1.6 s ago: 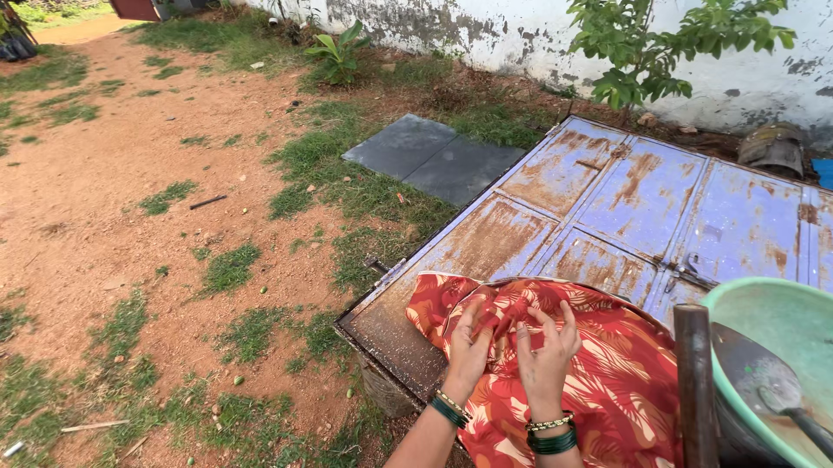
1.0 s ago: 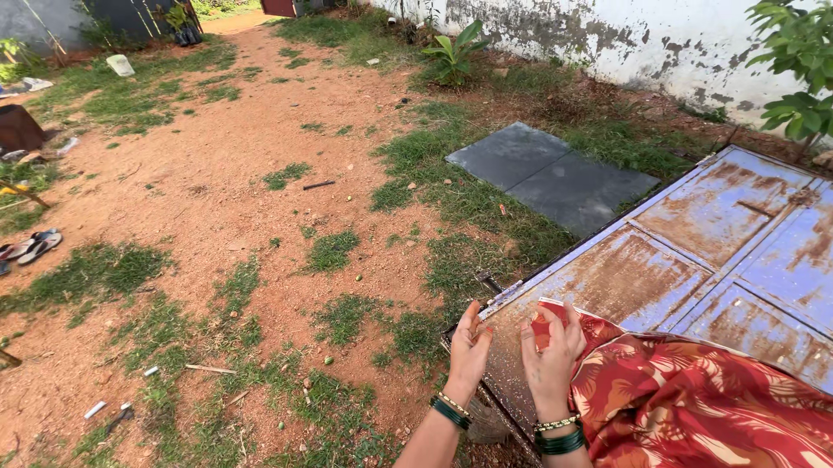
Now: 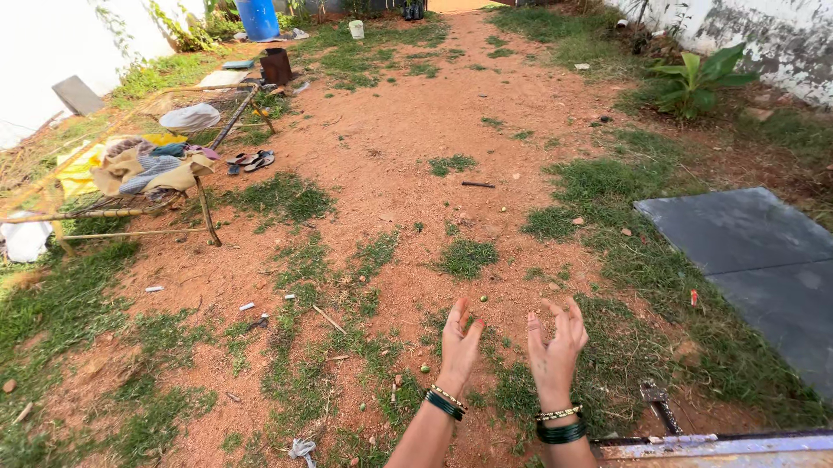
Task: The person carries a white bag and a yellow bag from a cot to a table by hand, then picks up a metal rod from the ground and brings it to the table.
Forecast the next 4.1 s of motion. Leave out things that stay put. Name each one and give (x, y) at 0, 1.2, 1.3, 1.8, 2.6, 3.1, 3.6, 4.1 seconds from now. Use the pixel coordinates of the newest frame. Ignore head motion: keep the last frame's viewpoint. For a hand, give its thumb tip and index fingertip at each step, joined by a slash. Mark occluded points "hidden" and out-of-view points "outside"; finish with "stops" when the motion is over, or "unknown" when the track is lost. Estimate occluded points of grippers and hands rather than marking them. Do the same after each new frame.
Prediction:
left hand: (482, 320)/(459, 296) (361, 212)/(338, 208) (353, 210)/(330, 207) (312, 180)/(290, 183) (298, 145)/(277, 150) (278, 131)/(259, 134) (270, 125)/(254, 130) (267, 109)/(253, 113)
right hand: (530, 317)/(541, 303) (403, 185)/(408, 176) (396, 182)/(401, 174) (348, 154)/(352, 148) (321, 123)/(323, 119) (300, 110)/(305, 104) (286, 102)/(291, 99) (280, 85)/(284, 80)

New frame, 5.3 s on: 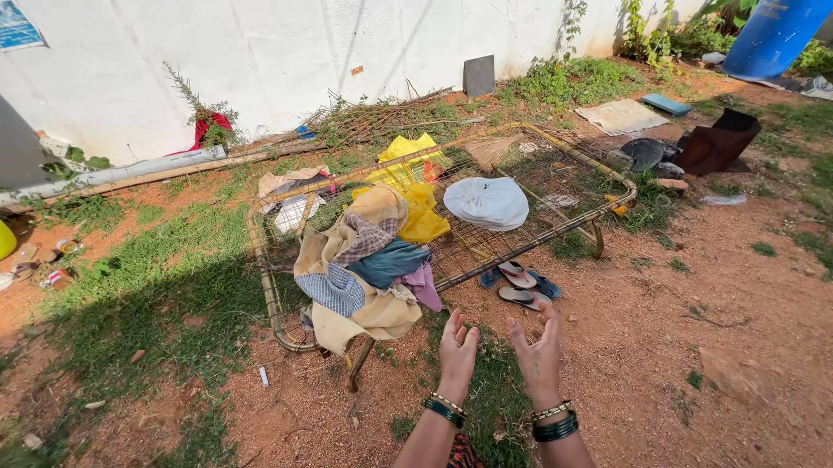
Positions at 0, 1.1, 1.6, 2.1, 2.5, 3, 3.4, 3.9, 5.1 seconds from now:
left hand: (474, 330)/(456, 310) (502, 216)/(485, 211) (490, 202)/(474, 201) (487, 195)/(469, 196) (488, 192)/(469, 196) (490, 192)/(470, 197) (501, 195)/(480, 201) (512, 198)/(490, 206) (482, 219)/(459, 242)
right hand: (509, 320)/(539, 301) (532, 199)/(548, 191) (521, 178)/(536, 169) (522, 164)/(528, 153) (522, 156)/(523, 147) (522, 158)/(520, 149) (533, 154)/(528, 145) (537, 158)/(529, 148) (493, 204)/(494, 194)

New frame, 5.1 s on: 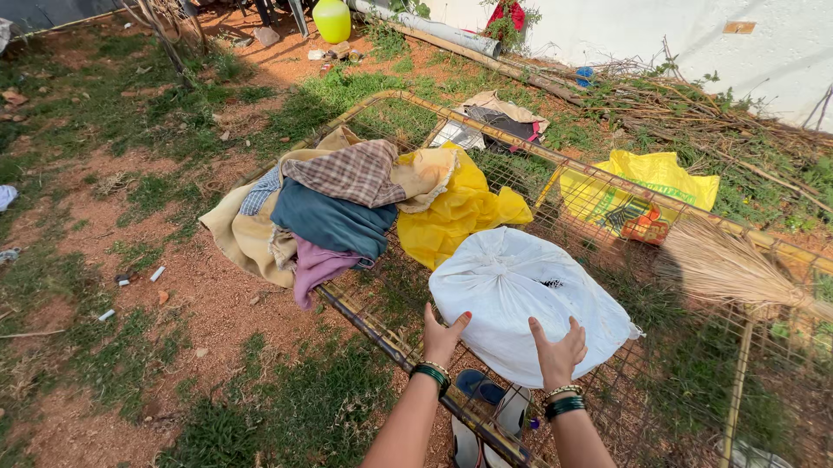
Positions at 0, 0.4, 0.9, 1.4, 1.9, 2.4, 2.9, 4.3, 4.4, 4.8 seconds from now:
knotted white bag: (528, 304) (525, 306) (528, 310) (522, 316) (511, 337) (489, 336) (452, 303) outside outside outside
left hand: (471, 314)/(426, 303) (470, 302)/(434, 295) (467, 313)/(447, 305) (456, 322)/(443, 314) (441, 341)/(432, 333) (414, 345)/(406, 336) (365, 347)/(357, 333) outside outside outside
right hand: (529, 322)/(573, 319) (541, 338)/(602, 350) (572, 340)/(603, 379) (569, 350)/(572, 363) (565, 367)/(563, 382) (549, 362)/(547, 372) (526, 327)/(532, 311) (155, 384)/(189, 339) (124, 391)/(164, 341) (11, 392)/(67, 339)

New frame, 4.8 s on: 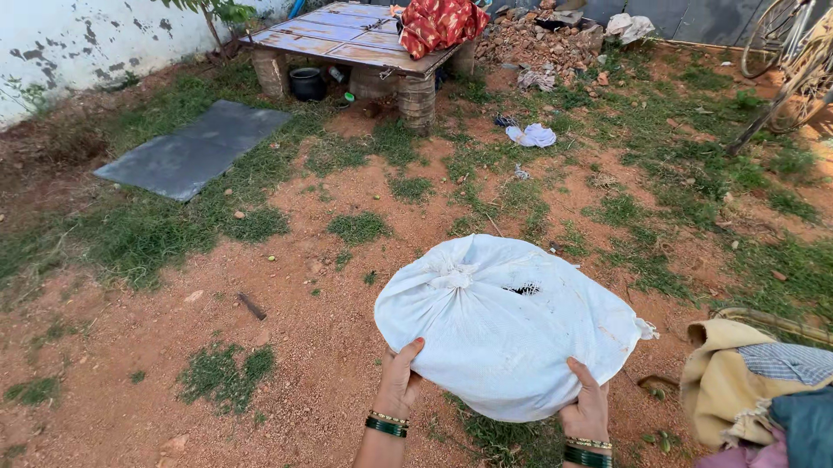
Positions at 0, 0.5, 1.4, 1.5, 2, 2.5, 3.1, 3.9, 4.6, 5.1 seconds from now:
knotted white bag: (505, 325) (483, 246) (448, 184) (445, 183) (441, 158) (440, 125) (434, 95) (424, 69) (429, 43) (425, 37)
left hand: (420, 340)/(415, 328) (412, 264)/(405, 258) (387, 194)/(384, 194) (385, 192)/(378, 193) (387, 166)/(385, 171) (394, 134)/(388, 137) (394, 107)/(391, 112) (389, 77)/(387, 83) (399, 49)/(395, 54) (398, 43)/(394, 49)
right hand: (568, 361)/(594, 353) (537, 270)/(560, 263) (492, 205)/(509, 211) (487, 201)/(505, 208) (475, 181)/(487, 170) (473, 136)/(490, 138) (463, 102)/(477, 102) (450, 75)/(461, 75) (453, 49)/(462, 49) (447, 41)/(456, 41)

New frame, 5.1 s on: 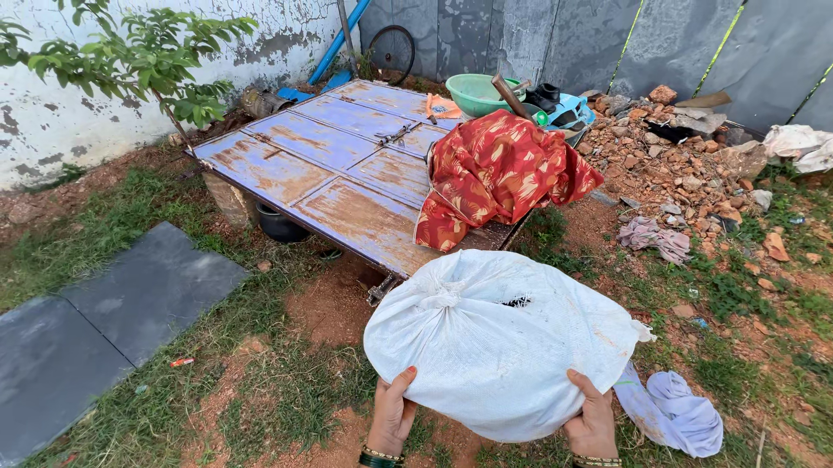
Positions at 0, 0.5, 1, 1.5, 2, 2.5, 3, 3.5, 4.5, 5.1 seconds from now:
knotted white bag: (500, 342) (478, 207) (503, 144) (493, 110) (470, 117) (461, 134) (460, 141) (460, 141) (459, 134) (459, 134)
left hand: (412, 367)/(402, 354) (416, 319)/(408, 311) (430, 278)/(420, 276) (433, 246)/(426, 247) (429, 242)/(425, 243) (432, 246)/(431, 247) (433, 252)/(429, 252) (435, 262)/(416, 263) (453, 276)/(433, 260) (465, 275)/(458, 268)
right hand: (569, 373)/(591, 358) (552, 325)/(571, 317) (546, 279)/(561, 272) (531, 248)/(544, 247) (519, 246)/(534, 245) (514, 247)/(531, 247) (509, 251)/(530, 252) (504, 255)/(530, 252) (472, 276)/(489, 264) (501, 275)/(508, 275)

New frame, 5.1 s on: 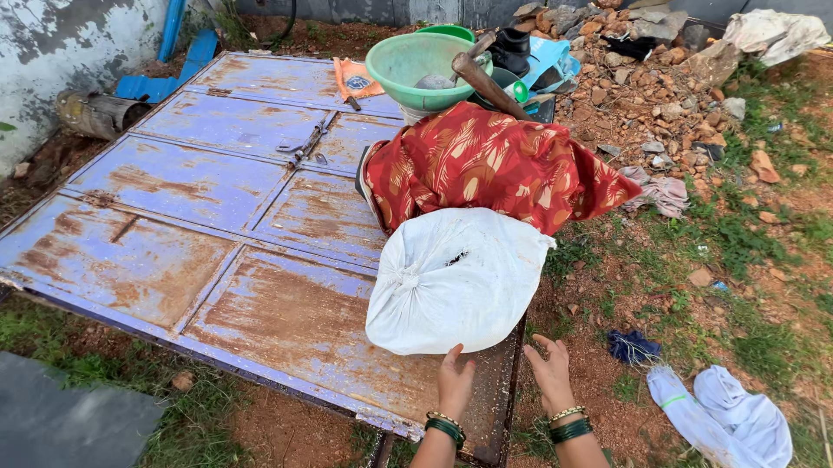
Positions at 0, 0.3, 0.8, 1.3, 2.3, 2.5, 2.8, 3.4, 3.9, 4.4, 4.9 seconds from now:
left hand: (473, 361)/(459, 343) (505, 381)/(493, 361) (555, 399)/(549, 374) outside/(658, 465) outside outside outside unknown
right hand: (526, 347)/(534, 337) (568, 388)/(576, 374) outside/(685, 466) outside outside unknown

